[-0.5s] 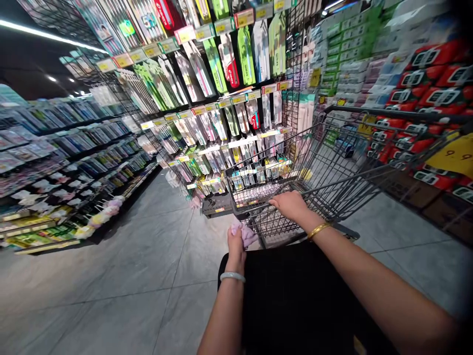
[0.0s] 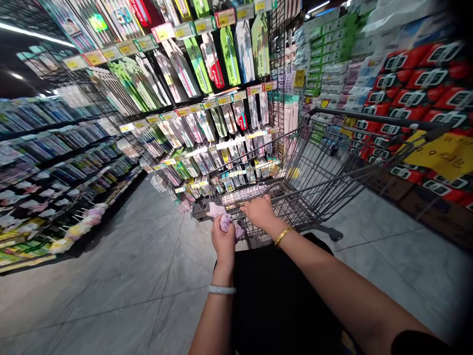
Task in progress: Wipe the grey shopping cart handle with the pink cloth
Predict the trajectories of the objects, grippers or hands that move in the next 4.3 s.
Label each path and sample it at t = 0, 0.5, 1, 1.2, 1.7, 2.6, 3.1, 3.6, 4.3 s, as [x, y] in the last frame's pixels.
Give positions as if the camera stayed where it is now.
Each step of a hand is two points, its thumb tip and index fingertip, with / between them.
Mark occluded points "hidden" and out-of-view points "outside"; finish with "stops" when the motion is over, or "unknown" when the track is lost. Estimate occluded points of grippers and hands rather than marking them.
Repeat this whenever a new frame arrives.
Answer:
pink cloth: [225, 221] [242, 215] [236, 197] [247, 201] [265, 197] [276, 205] [268, 209] [262, 213] [289, 207]
grey wire shopping cart: [281, 187] [281, 186] [280, 183] [279, 184] [274, 186] [257, 197] [247, 202] [245, 204] [248, 202]
left hand: [230, 224]/[224, 216] [240, 211]/[232, 203] [228, 190]/[224, 190] [239, 197]/[235, 215] [237, 197]/[233, 218] [213, 216]/[210, 235] [248, 207]/[242, 227] [240, 210]/[236, 228] [270, 203]/[265, 222]
right hand: [241, 208]/[247, 211] [245, 222]/[241, 195] [247, 204]/[236, 193] [252, 203]/[245, 199] [266, 206]/[259, 198] [272, 216]/[266, 205] [261, 219]/[257, 205] [262, 220]/[257, 204] [286, 206]/[282, 193]

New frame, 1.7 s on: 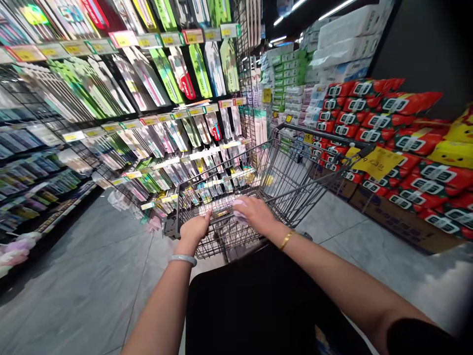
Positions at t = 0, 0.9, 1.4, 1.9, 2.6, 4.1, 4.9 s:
pink cloth: [239, 207] [249, 215] [242, 220] [236, 224] [262, 215] [275, 207] [285, 216]
grey wire shopping cart: [248, 195] [232, 208] [222, 215] [219, 216] [223, 214] [215, 218] [210, 218]
left hand: [211, 210]/[208, 233] [185, 234]/[182, 256] [222, 220]/[218, 240] [214, 223]/[211, 243] [243, 213]/[241, 233] [230, 219]/[227, 238] [243, 214]/[236, 223]
right hand: [241, 216]/[233, 209] [246, 226]/[240, 215] [235, 231]/[231, 216] [236, 232]/[231, 215] [258, 214]/[255, 202] [278, 208]/[274, 197] [287, 223]/[283, 215]

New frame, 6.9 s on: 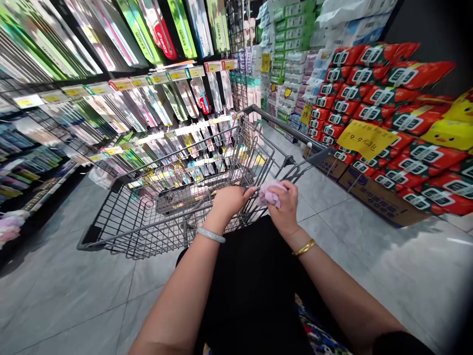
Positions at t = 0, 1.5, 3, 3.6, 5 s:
pink cloth: [271, 193] [280, 190] [231, 202] [214, 191] [251, 169]
grey wire shopping cart: [192, 192] [177, 201] [161, 208] [161, 217] [153, 227]
left hand: [257, 190]/[242, 203] [227, 197]/[221, 218] [223, 230]/[236, 227] [222, 231]/[235, 228] [219, 242]/[233, 235]
right hand: [266, 201]/[265, 192] [286, 183]/[272, 179] [234, 203]/[210, 200] [216, 188]/[205, 193] [272, 180]/[256, 184]

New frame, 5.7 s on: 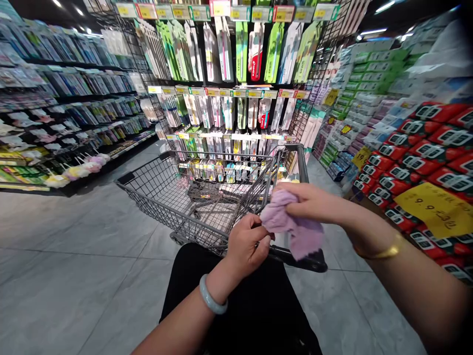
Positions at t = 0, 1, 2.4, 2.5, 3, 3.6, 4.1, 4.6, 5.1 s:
pink cloth: [292, 224] [271, 218] [298, 206] [306, 196] [293, 193] [291, 247] [306, 220] [280, 240] [257, 267]
grey wire shopping cart: [220, 200] [218, 201] [231, 195] [230, 195] [238, 200] [238, 212] [245, 216] [239, 216] [219, 232]
left hand: [269, 238]/[275, 240] [267, 242]/[274, 242] [268, 238]/[275, 240] [268, 238]/[274, 240] [269, 242]/[273, 247] [246, 276]/[256, 281] [224, 265]/[237, 279] [197, 269]/[207, 286] outside/[208, 315]
right hand: [291, 211]/[279, 207] [282, 218]/[269, 219] [312, 215]/[301, 210] [313, 208]/[306, 207] [294, 205]/[297, 207] [292, 247]/[297, 248] [308, 228]/[306, 230] [284, 245]/[277, 241] [266, 279]/[256, 268]

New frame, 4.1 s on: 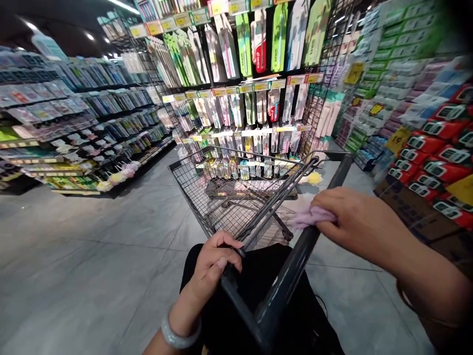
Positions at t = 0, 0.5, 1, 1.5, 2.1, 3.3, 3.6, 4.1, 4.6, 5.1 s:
pink cloth: [311, 215] [282, 236] [255, 261] [244, 266] [150, 315] [207, 272] [178, 296] [188, 287] [226, 220] [222, 222]
grey wire shopping cart: [248, 212] [242, 212] [221, 228] [210, 234] [183, 230] [184, 228] [173, 231] [171, 229] [163, 229] [163, 231]
left hand: [226, 257]/[241, 271] [202, 260]/[213, 275] [218, 337]/[212, 300] [180, 346]/[178, 312] [129, 319]/[135, 323] [112, 304]/[107, 325] [163, 282]/[163, 290] [181, 269]/[178, 285] [171, 269]/[167, 287] [157, 269]/[150, 293]
right hand: [312, 223]/[311, 225] [285, 241]/[278, 237] [264, 273]/[255, 261] [250, 274]/[249, 274] [163, 330]/[162, 317] [217, 275]/[211, 267] [192, 296]/[184, 283] [206, 279]/[192, 272] [232, 220]/[224, 226] [234, 219]/[231, 216]

